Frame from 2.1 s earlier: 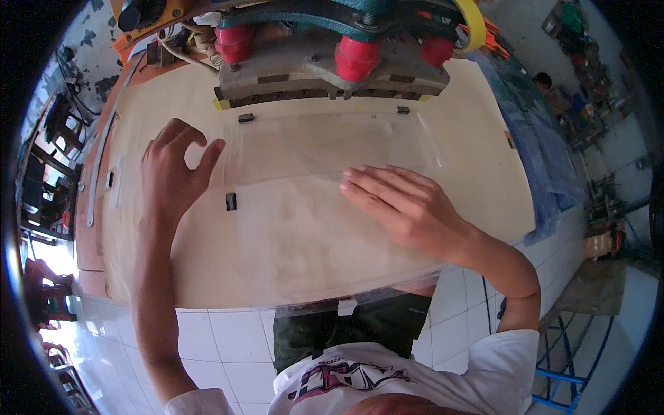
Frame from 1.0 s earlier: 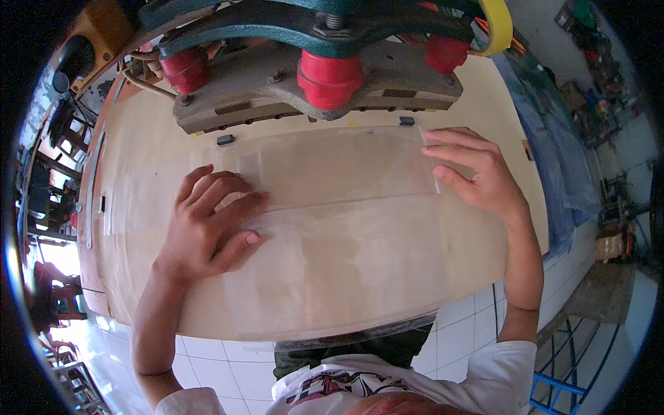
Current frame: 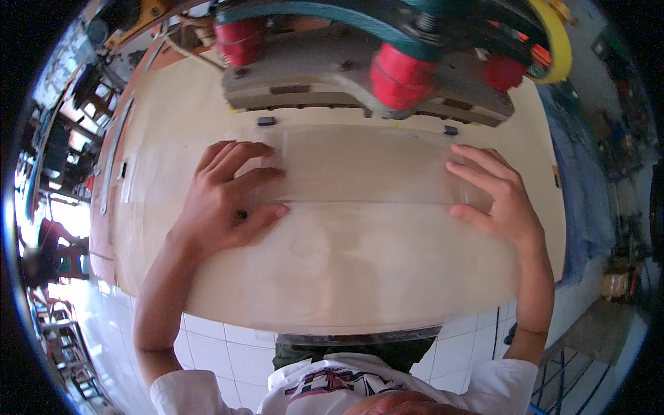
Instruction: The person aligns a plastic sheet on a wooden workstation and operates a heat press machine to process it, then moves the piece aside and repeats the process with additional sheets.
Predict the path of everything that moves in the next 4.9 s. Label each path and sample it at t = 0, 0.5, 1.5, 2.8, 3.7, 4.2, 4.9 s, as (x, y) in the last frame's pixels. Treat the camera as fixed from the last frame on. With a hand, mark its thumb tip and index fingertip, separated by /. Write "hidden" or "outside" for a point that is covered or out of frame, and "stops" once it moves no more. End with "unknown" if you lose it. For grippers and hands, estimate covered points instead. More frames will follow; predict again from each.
clear plastic sheet: (327, 226) (312, 228) (310, 229) (352, 231) (344, 230) (317, 232) (292, 227)
left hand: (276, 206)/(275, 175) (277, 205)/(275, 174) (277, 200)/(278, 166) (272, 199)/(272, 168) (268, 198)/(270, 166) (277, 191)/(277, 167) (158, 147)/(137, 138)
right hand: (457, 210)/(454, 169) (455, 212)/(456, 166) (455, 212)/(455, 164) (467, 183)/(457, 164) (463, 184)/(454, 164) (456, 189)/(449, 171) (318, 211)/(290, 186)

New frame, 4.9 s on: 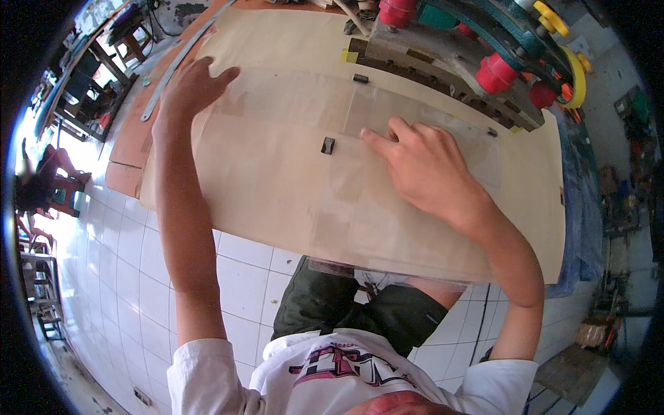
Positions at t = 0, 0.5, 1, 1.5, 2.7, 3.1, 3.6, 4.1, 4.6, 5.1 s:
clear plastic sheet: (358, 174) (359, 176) (410, 195) (416, 197) (422, 186) (416, 187) (424, 191) stops
left hand: (238, 71)/(211, 59) (225, 74)/(200, 58) (393, 106)/(391, 28) (384, 159)/(397, 105) (378, 156)/(386, 123) stops
right hand: (395, 160)/(374, 134) (392, 157)/(378, 134) (397, 163)/(382, 140) (403, 181)/(399, 144) (506, 168)/(501, 161) (494, 169)/(493, 168) (498, 171)/(497, 168) (496, 174)/(495, 173) stops

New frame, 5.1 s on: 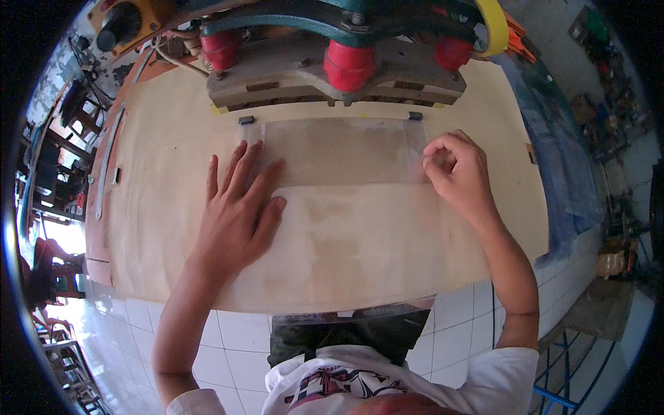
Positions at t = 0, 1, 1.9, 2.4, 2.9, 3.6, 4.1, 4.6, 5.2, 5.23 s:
clear plastic sheet: (338, 216) (373, 211) (404, 220) (422, 219) (419, 238) (374, 249) (367, 254) (368, 262) (369, 281) (371, 280)
left hand: (273, 200)/(276, 162) (269, 183)/(253, 132) (283, 205)/(277, 147) (296, 261)/(277, 197) (294, 299)/(265, 210) (294, 239)/(300, 222) (292, 233)/(299, 221) (296, 240)/(304, 225) (232, 215)/(256, 228) (231, 213)/(255, 228)
right hand: (430, 163)/(433, 154) (478, 177)/(475, 171) (535, 201)/(529, 191) (554, 221)/(550, 210) (556, 251)/(551, 244) (484, 243)/(485, 228) (446, 192)/(442, 161) (393, 211)/(410, 200) (400, 241)/(411, 230) (400, 238)/(411, 228)

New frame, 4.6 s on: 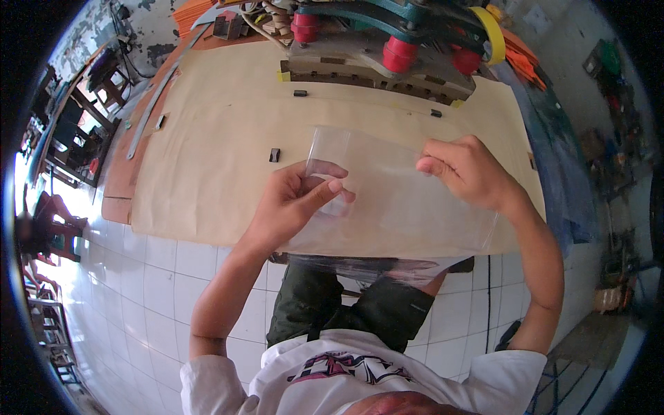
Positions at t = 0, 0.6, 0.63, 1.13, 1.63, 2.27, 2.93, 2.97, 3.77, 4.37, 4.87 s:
clear plastic sheet: (394, 210) (398, 215) (399, 215) (396, 201) (387, 202) (389, 205) (411, 172) (411, 173) (422, 157) (467, 192) (412, 216)
left hand: (338, 181)/(342, 176) (303, 132)/(310, 160) (302, 131)/(308, 160) (296, 95)/(294, 127) (213, 85)/(201, 95) (214, 92)/(204, 101) (254, 115)/(231, 130) (258, 124)/(235, 136) (370, 109)/(373, 119) (380, 200)/(380, 202) (340, 203)/(343, 177)
right hand: (419, 165)/(430, 164) (424, 186)/(432, 182) (424, 185)/(432, 181) (406, 150)/(411, 151) (388, 158)/(397, 156) (392, 163)/(401, 160) (484, 126)/(494, 129) (487, 126)/(497, 129) (525, 142)/(523, 153) (571, 180)/(563, 193) (516, 197)/(513, 209)

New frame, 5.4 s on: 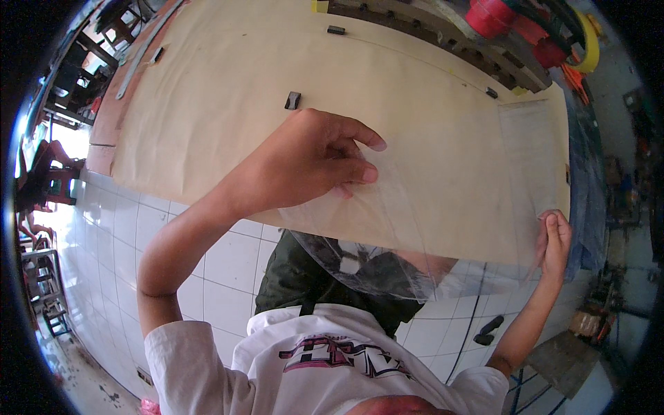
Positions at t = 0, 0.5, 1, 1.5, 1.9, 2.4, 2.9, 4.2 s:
clear plastic sheet: (441, 202) (444, 198) (470, 203) (483, 195) (460, 194) (454, 206) (445, 188) (401, 155)
left hand: (374, 175)/(375, 152) (369, 167)/(369, 157) (347, 200)/(347, 192) (418, 205)/(415, 134) (383, 140)/(381, 154) (395, 98)/(399, 119) (385, 78)/(382, 102) (300, 41)/(304, 59)
right hand: (552, 212)/(543, 220) (552, 214)/(543, 226) (548, 219)/(536, 228) (575, 205)/(559, 212) (579, 179)/(561, 185) (554, 188)/(548, 195) (539, 167)/(533, 179) (509, 149)/(509, 122)

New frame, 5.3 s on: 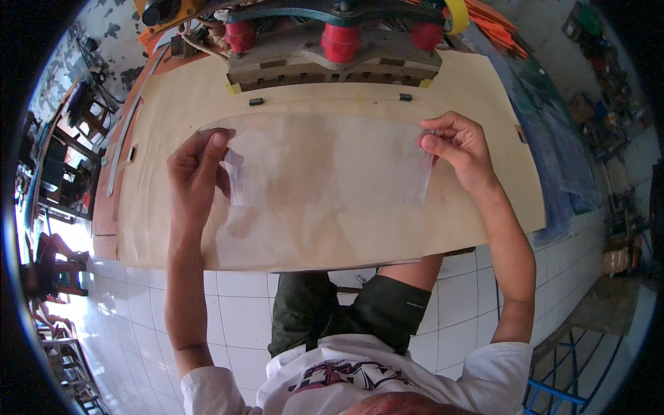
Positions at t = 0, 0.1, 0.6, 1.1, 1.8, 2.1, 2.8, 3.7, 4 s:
clear plastic sheet: (324, 189) (323, 188) (321, 198) (356, 224) (564, 159) (564, 127) (543, 125) (535, 119) (541, 117)
left hand: (219, 134)/(231, 137) (219, 133)/(230, 135) (231, 142)/(240, 139) (247, 169)/(253, 148) (355, 241)/(356, 204) (354, 245)/(356, 223) (351, 243)/(350, 234) stops
right hand: (423, 141)/(421, 127) (423, 141)/(420, 128) (415, 155)/(408, 146) (453, 200)/(452, 195) (624, 164)/(615, 163) (618, 134)/(612, 128) (555, 109)/(551, 106) stops

